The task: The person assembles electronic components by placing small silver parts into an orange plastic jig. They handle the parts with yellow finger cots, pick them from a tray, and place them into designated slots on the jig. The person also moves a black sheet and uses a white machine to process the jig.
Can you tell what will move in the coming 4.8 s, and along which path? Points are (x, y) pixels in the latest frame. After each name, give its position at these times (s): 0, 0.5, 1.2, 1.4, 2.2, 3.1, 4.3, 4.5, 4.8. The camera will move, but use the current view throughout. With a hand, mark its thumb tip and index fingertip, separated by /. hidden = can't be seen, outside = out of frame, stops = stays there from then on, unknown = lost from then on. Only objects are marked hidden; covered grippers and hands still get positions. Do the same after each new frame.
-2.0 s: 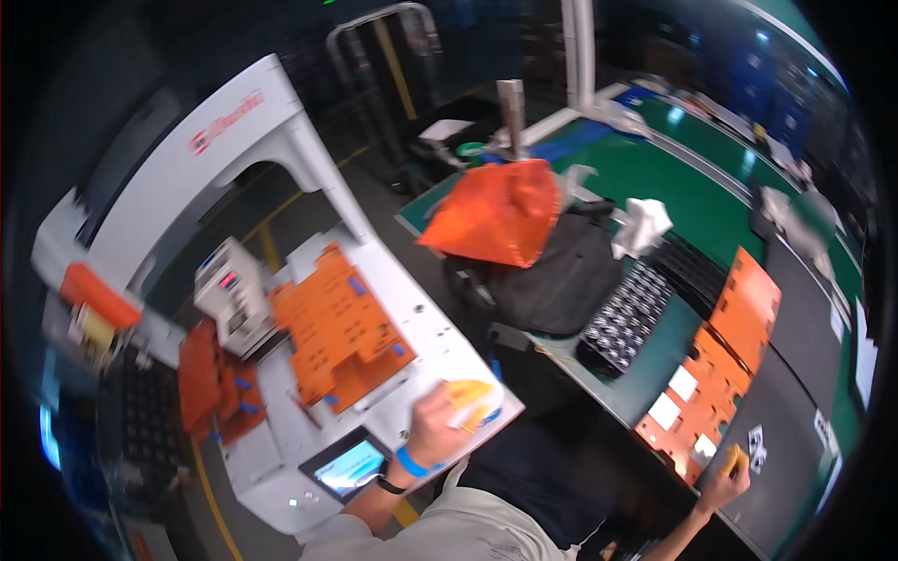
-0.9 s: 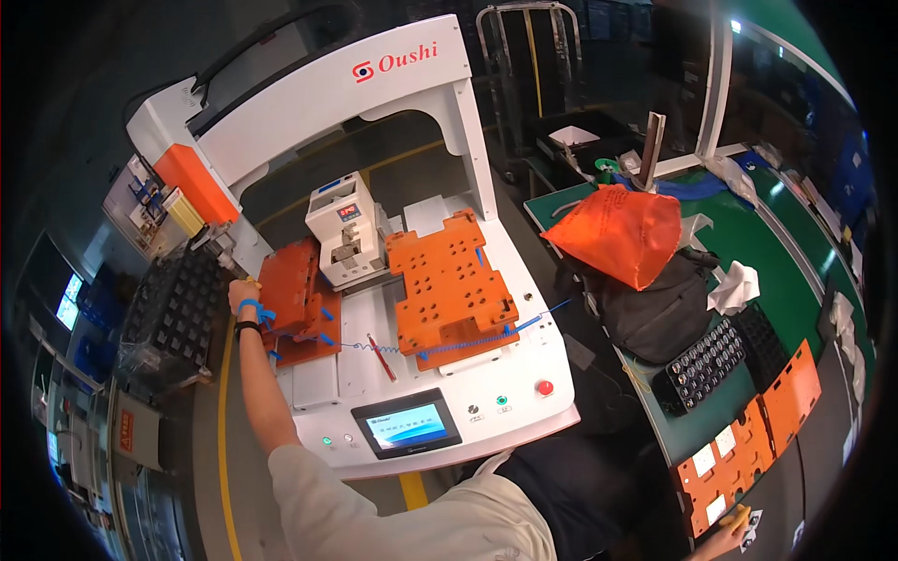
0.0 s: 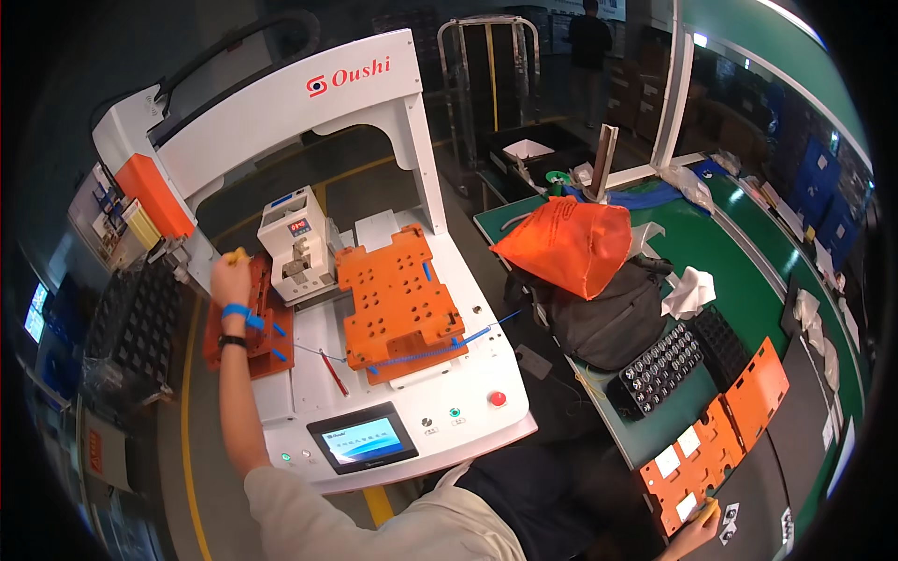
white square plate with round lens: (728, 533) (728, 533) (728, 533) (728, 533) (728, 533) (728, 533) (777, 511) (778, 510) (772, 515)
left hand: (237, 252)/(233, 260) (206, 304)/(192, 313) (244, 380)/(225, 375) (277, 407)/(248, 404) (323, 460)/(292, 457) (533, 484)/(538, 486) (647, 467)/(651, 454) stops
right hand: (716, 499)/(707, 497) (705, 502)/(700, 499) (704, 504)/(698, 499) (702, 504)/(698, 498) (701, 508)/(699, 500) (687, 501)/(683, 510) (775, 509)/(782, 508) (777, 510)/(783, 510) (771, 515)/(779, 514)

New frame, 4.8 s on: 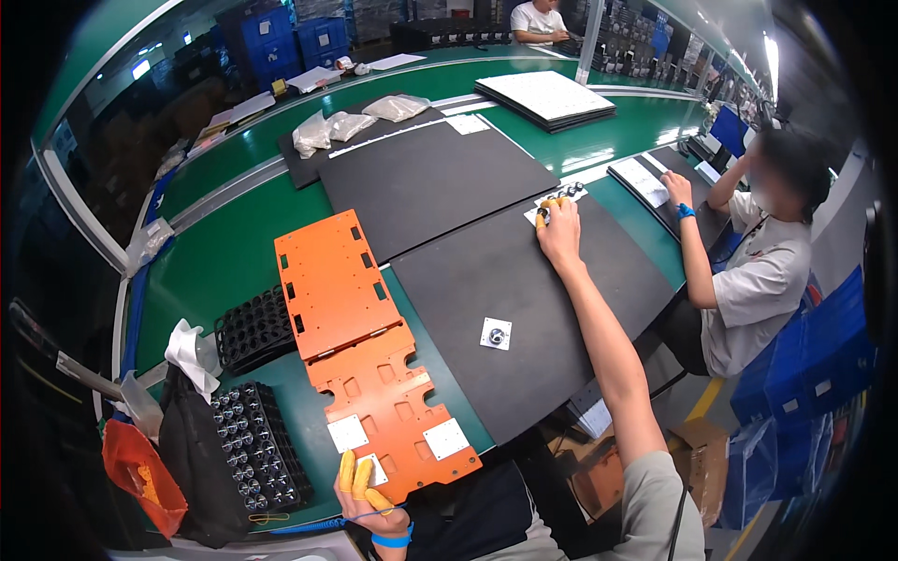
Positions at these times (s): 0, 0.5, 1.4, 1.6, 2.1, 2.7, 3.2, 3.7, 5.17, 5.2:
left hand: (378, 492)/(366, 462) (378, 487)/(367, 459) (375, 491)/(366, 461) (381, 495)/(366, 461) (392, 504)/(365, 459) (379, 495)/(367, 460) stops
right hand: (542, 217)/(546, 205) (543, 222)/(547, 210) (567, 219)/(574, 215) (567, 217)/(573, 214) (576, 216)/(577, 210) (538, 221)/(543, 200) (537, 213)/(545, 205) (561, 217)/(547, 195) (571, 213)/(555, 200) (571, 213)/(554, 198)

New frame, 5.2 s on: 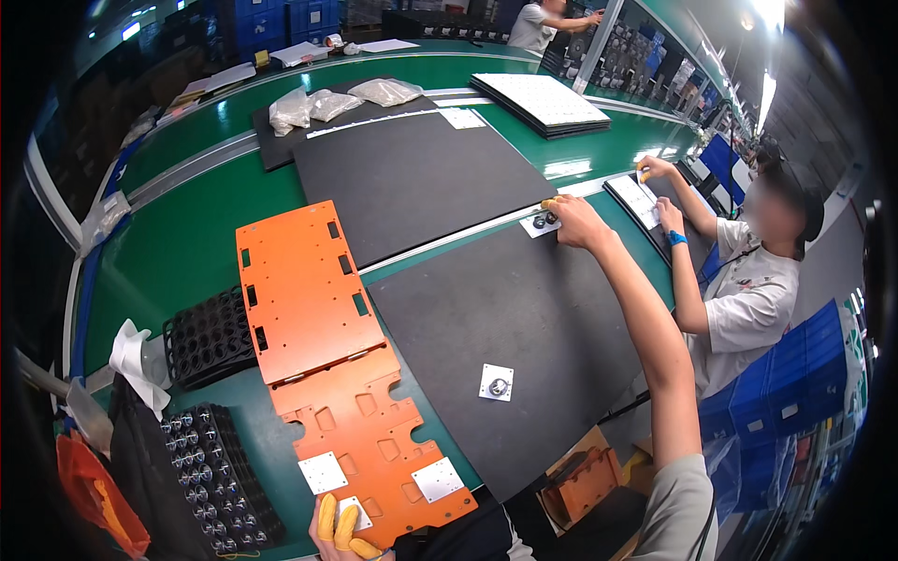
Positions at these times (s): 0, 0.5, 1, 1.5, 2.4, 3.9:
white square plate with round lens: (495, 383) (495, 381) (522, 294) (521, 243) (525, 228) (524, 231)
white square plate with gray metal back: (436, 480) (436, 480) (436, 480) (436, 480) (436, 480) (466, 386)
white square plate with gray metal back: (351, 515) (351, 515) (351, 515) (351, 515) (351, 515) (398, 480)
left hand: (362, 536)/(351, 505) (369, 535)/(348, 502) (363, 531)/(352, 500) (364, 534)/(351, 504) (372, 534)/(354, 503) (381, 489)/(372, 493)
right hand: (564, 226)/(548, 209) (506, 383)/(520, 361) (541, 291)/(542, 270) (528, 249)/(533, 232) (522, 235)/(516, 219) (484, 372)/(488, 371)

